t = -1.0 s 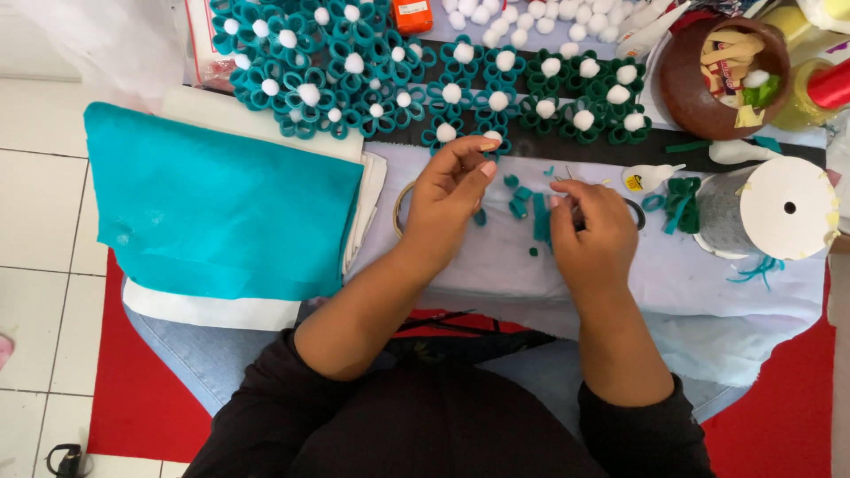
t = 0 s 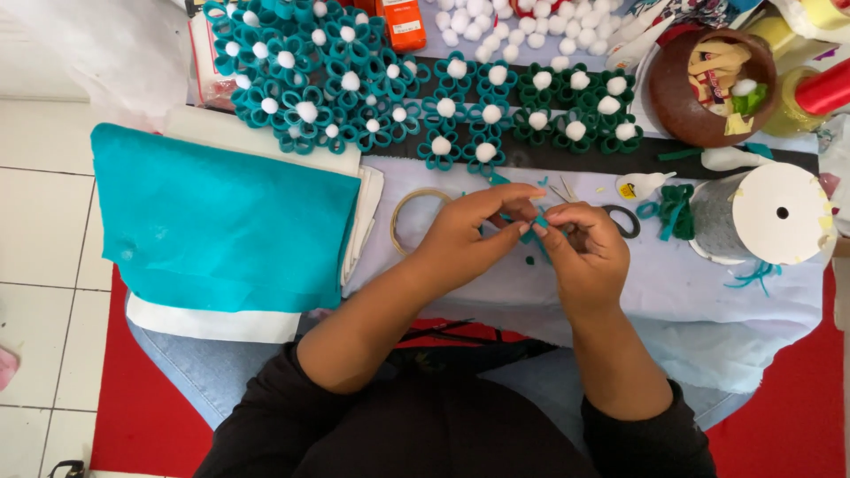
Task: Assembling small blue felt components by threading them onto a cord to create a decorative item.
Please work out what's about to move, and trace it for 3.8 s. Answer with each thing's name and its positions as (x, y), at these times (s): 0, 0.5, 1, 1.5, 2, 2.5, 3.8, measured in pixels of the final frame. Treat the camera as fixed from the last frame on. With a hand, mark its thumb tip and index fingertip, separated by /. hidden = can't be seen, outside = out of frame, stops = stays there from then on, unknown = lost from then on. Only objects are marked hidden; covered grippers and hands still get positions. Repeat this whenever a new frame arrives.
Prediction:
small teal felt strip: (541, 224) (532, 227) (530, 226) (526, 215) (525, 228) (532, 227) (526, 230)
left hand: (526, 224)/(538, 191) (524, 227)/(530, 180) (520, 227)/(527, 178) (515, 215)/(518, 171) (527, 229)/(531, 183) (525, 236)/(538, 192) (520, 230)/(534, 182)
right hand: (536, 223)/(550, 224) (538, 223)/(537, 231) (536, 219)/(532, 235) (524, 224)/(531, 222) (520, 233)/(530, 237) (546, 217)/(556, 219) (533, 231)/(545, 236)

